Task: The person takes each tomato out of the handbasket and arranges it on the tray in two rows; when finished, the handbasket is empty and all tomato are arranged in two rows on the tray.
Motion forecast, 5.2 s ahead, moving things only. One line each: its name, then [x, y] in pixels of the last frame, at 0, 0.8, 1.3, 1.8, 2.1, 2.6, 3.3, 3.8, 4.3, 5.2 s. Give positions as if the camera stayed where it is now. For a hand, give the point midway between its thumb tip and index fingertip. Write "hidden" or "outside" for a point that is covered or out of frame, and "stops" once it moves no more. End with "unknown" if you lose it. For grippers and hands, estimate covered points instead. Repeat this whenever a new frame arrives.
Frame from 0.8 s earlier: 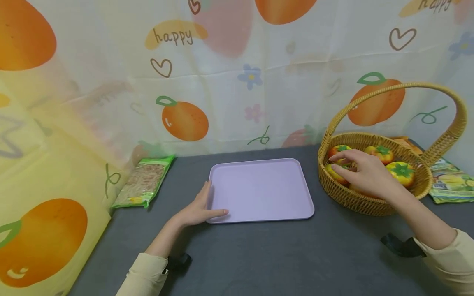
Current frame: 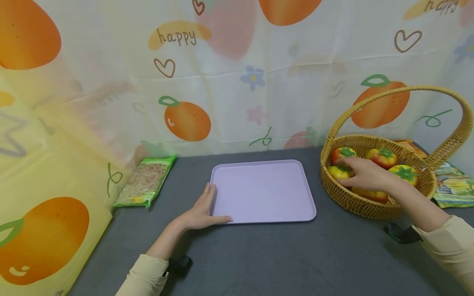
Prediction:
red-yellow tomato: [339, 173] [339, 174] [342, 172] [345, 167] [345, 166] [323, 169] [276, 173] [246, 173] [233, 171] [228, 170]
right hand: [330, 173] [329, 175] [333, 171] [337, 165] [338, 164] [314, 169] [268, 174] [239, 173] [227, 171] [222, 170]

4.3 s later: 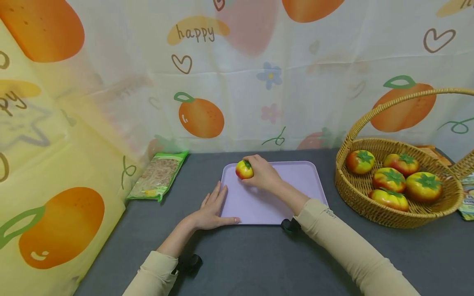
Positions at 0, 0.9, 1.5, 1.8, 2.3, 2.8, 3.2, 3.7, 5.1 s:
right hand: [238, 170] [234, 168] [235, 166] [239, 163] [253, 161] [291, 162] [329, 166] [364, 167] [372, 176]

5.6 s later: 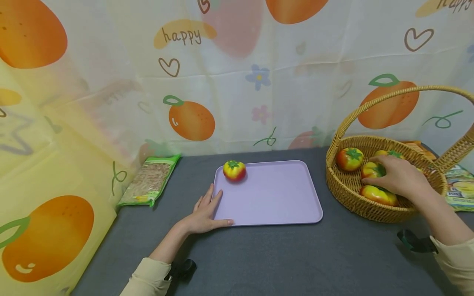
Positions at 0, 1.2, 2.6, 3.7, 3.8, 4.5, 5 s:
red-yellow tomato: [373, 172] [358, 170] [282, 183] [262, 169] [260, 169] stops
right hand: [359, 170] [345, 167] [271, 180] [252, 167] stops

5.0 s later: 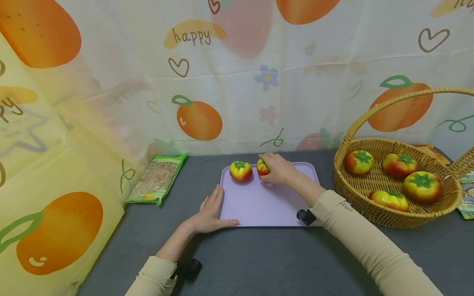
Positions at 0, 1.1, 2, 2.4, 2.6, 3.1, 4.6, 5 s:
red-yellow tomato: [389, 201] [389, 201] [389, 201] [389, 201] [389, 201] [386, 197] [377, 185] [367, 183]
right hand: [255, 166] [268, 165] [317, 175] [354, 178] [365, 185] [370, 195] [360, 176] [350, 175]

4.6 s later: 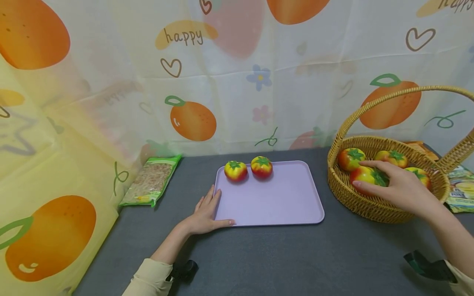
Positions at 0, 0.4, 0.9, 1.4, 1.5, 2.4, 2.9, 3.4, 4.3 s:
red-yellow tomato: [368, 181] [358, 180] [337, 183] [315, 185] [312, 184] [292, 171] stops
right hand: [352, 173] [343, 172] [319, 178] [300, 181] [297, 180] [281, 168] [281, 166] stops

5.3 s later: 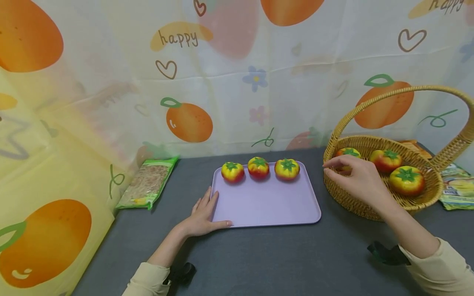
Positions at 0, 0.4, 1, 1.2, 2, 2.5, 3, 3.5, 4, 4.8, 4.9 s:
red-yellow tomato: [347, 157] [347, 157] [347, 159] [347, 159] [346, 158] [345, 158] [348, 160] [352, 164] [352, 170] [308, 182] [303, 185]
right hand: [319, 169] [337, 164] [342, 157] [340, 156] [339, 155] [338, 155] [340, 156] [345, 161] [347, 165] [302, 180] [297, 182]

